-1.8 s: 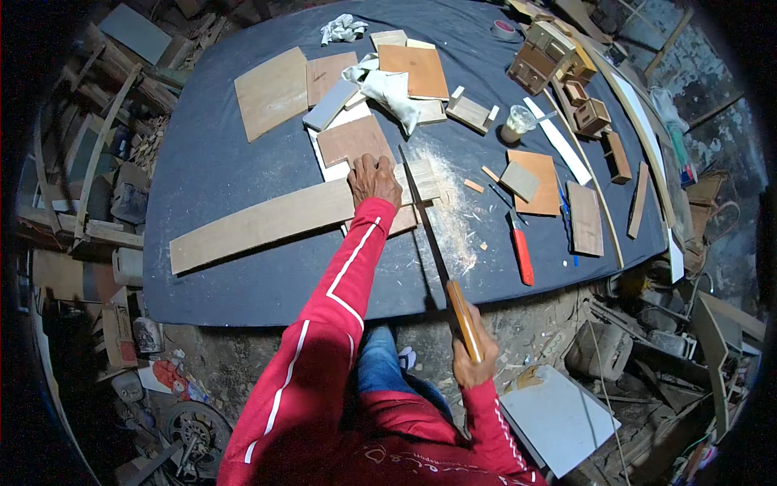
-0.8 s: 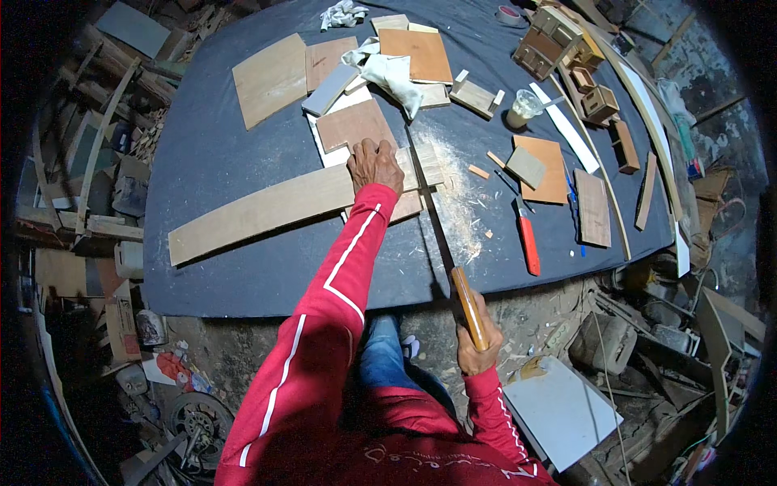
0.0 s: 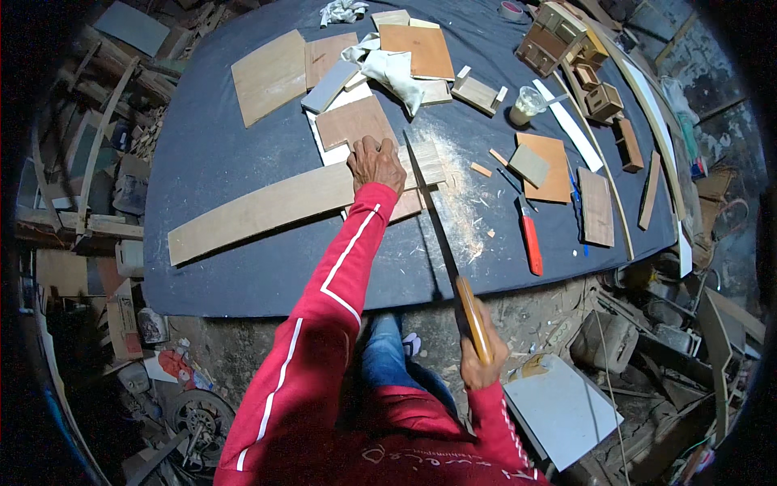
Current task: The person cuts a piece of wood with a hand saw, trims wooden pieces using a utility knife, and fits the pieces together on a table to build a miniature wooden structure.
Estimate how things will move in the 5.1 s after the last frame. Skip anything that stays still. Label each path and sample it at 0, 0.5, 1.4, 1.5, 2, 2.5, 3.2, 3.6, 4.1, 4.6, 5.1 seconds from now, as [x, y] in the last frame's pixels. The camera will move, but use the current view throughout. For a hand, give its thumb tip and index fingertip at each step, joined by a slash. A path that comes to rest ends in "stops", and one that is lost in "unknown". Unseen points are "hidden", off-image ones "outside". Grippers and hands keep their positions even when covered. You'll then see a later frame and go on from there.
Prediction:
hand saw with wooden handle: [447, 254] [441, 233] [453, 271] [453, 271] [449, 263] [441, 240] [442, 238] [443, 241] [439, 235] [437, 228] [435, 221]
right hand: [470, 335]/[476, 302] [463, 315]/[469, 277] [471, 349]/[483, 319] [470, 350]/[483, 320] [467, 345]/[478, 313] [465, 322]/[472, 285] [467, 319]/[471, 283] [467, 321]/[474, 286] [463, 319]/[469, 283] [460, 311]/[469, 274] [457, 304]/[467, 269]

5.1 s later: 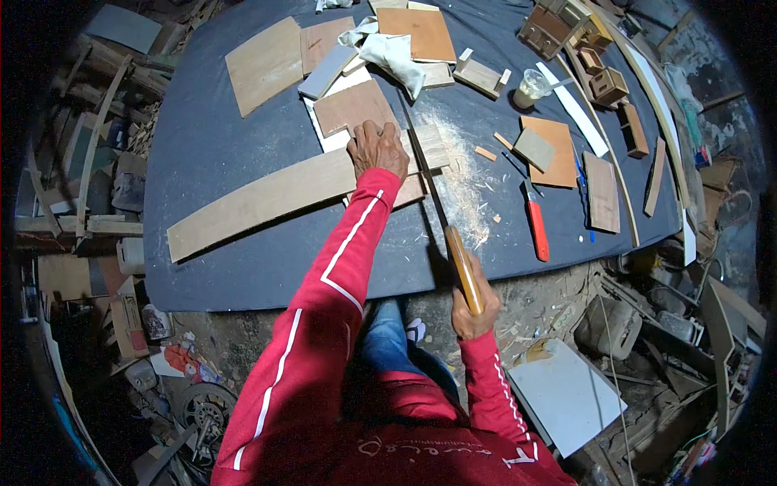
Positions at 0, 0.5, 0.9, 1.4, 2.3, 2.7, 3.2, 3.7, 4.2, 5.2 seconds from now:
hand saw with wooden handle: [438, 207] [442, 223] [446, 234] [447, 237] [452, 240] [438, 200] [440, 212] [440, 217] [441, 216] [434, 184]
right hand: [463, 291]/[472, 256] [464, 306]/[472, 271] [474, 313]/[479, 277] [470, 322]/[478, 285] [481, 328]/[484, 287] [467, 284]/[477, 243] [467, 294]/[472, 254] [464, 300]/[469, 264] [469, 298]/[474, 259] [456, 262]/[470, 220]

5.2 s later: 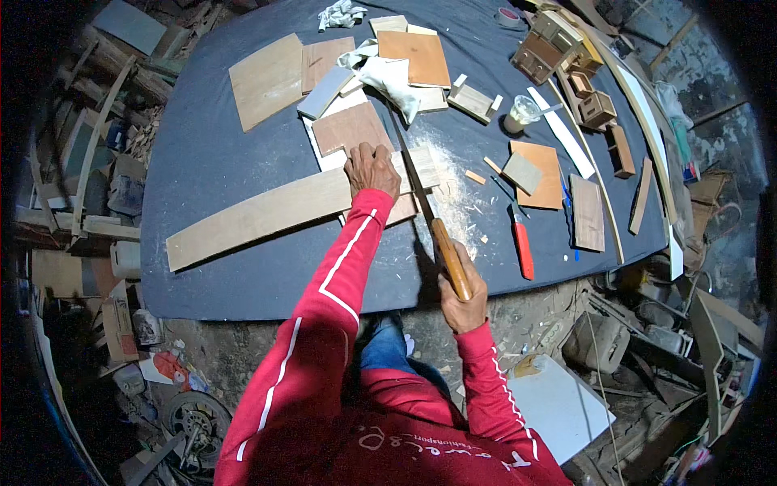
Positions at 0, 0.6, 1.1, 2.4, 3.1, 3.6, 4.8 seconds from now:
hand saw with wooden handle: [425, 205] [424, 200] [427, 199] [439, 196] [460, 248] [437, 194] [461, 249]
right hand: [444, 279]/[458, 239] [442, 273]/[458, 236] [450, 271]/[461, 234] [468, 270]/[472, 229] [489, 321]/[493, 283] [471, 266]/[468, 231] [486, 307]/[486, 279]

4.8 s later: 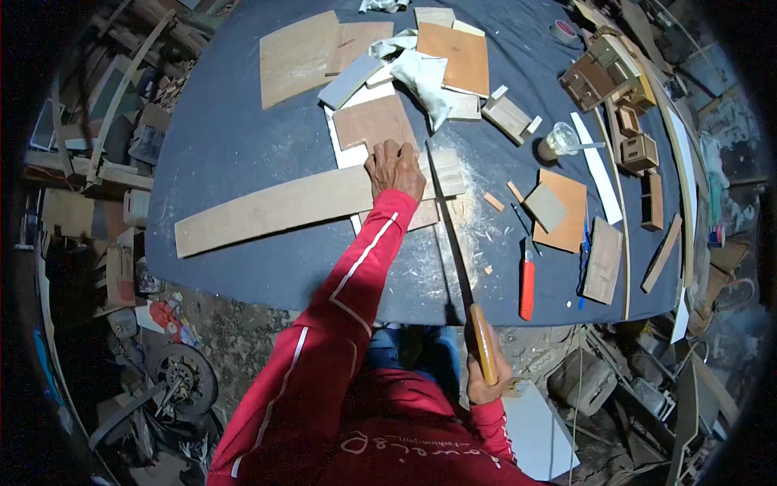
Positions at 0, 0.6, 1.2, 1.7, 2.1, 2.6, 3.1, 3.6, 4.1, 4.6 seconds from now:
hand saw with wooden handle: [464, 279] [455, 250] [456, 227] [470, 278] [464, 241] [454, 253] [457, 269] [454, 239] stops
right hand: [474, 344]/[481, 317] [468, 325]/[478, 297] [472, 306]/[477, 275] [485, 360]/[493, 323] [482, 326]/[492, 285] [470, 331]/[481, 297] [469, 346]/[482, 318] [467, 323]/[478, 286] stops

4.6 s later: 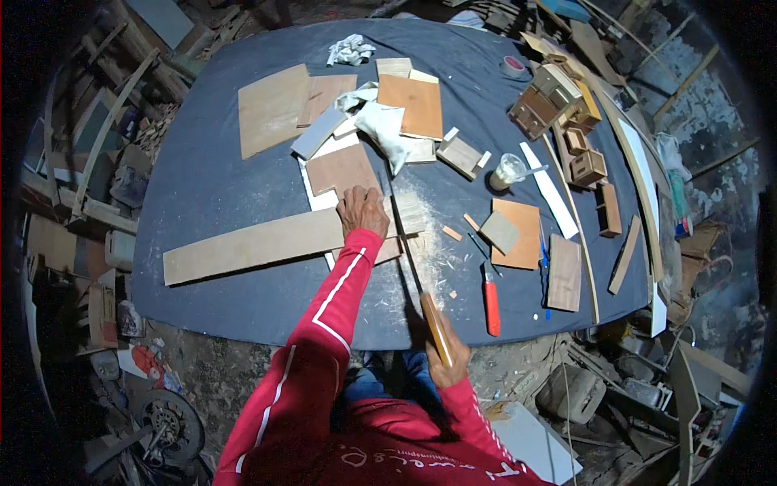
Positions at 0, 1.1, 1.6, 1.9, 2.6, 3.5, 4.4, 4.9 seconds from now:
hand saw with wooden handle: [415, 275] [431, 317] [488, 301] [499, 265] [494, 255] [623, 298] [630, 138] [595, 72]
small square plywood piece: hidden [422, 224] [422, 224] [426, 231] [446, 193] [453, 274] [557, 273] [558, 263]
left hand: [378, 200]/[375, 199] [378, 200]/[375, 200] [384, 199]/[375, 186] [411, 228]/[425, 214] [451, 212]/[434, 181] [462, 288]/[441, 259] [567, 286]/[550, 265] [570, 273]/[550, 253]
right hand: [435, 345]/[440, 310] [449, 388]/[457, 363] [493, 371]/[508, 346] [508, 347]/[515, 317] [499, 332]/[512, 304] [606, 367]/[615, 356] [637, 158]/[637, 155] [605, 89]/[605, 86]

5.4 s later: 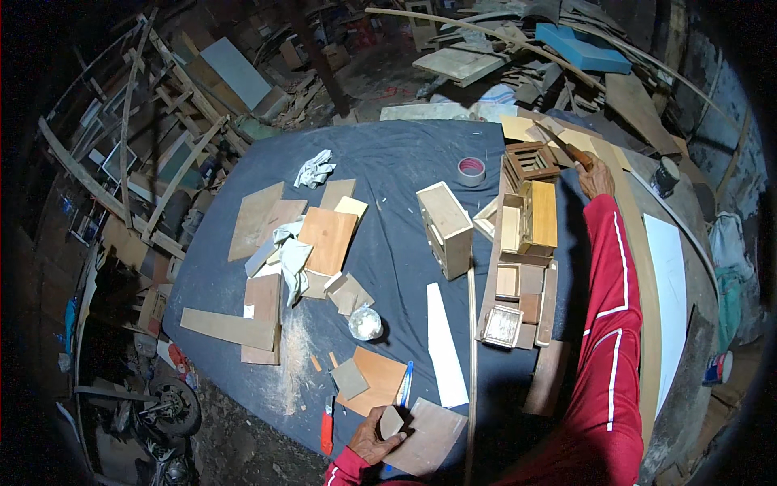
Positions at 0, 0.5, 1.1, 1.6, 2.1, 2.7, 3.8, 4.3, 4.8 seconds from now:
hand saw with wooden handle: [563, 146] [606, 198] [623, 210] [610, 181] [650, 260] [634, 260] [638, 265] [633, 300] [633, 300]
small square plywood piece: [391, 423] [402, 421] [402, 427] [410, 422] [417, 432] [410, 428] [419, 415] [421, 408] [422, 415]
rectangular plywood board with a small brown strip: [544, 130] [585, 164] [590, 175] [595, 178] [602, 211] [602, 211] [602, 211] [597, 208] [620, 217]
left hand: [405, 436]/[390, 408] [416, 436]/[405, 408] [416, 442]/[405, 414] [423, 439]/[414, 410] [426, 449]/[422, 419] [419, 445]/[415, 417] [428, 433]/[419, 406] [435, 425]/[424, 397] [430, 430]/[424, 403]
right hand: [577, 163]/[583, 152] [624, 223]/[628, 216] [636, 229]/[640, 226] [622, 196]/[624, 190] [670, 273]/[671, 265] [657, 273]/[656, 269] [618, 271]/[624, 264] [606, 232]/[620, 240] [634, 235]/[632, 237]

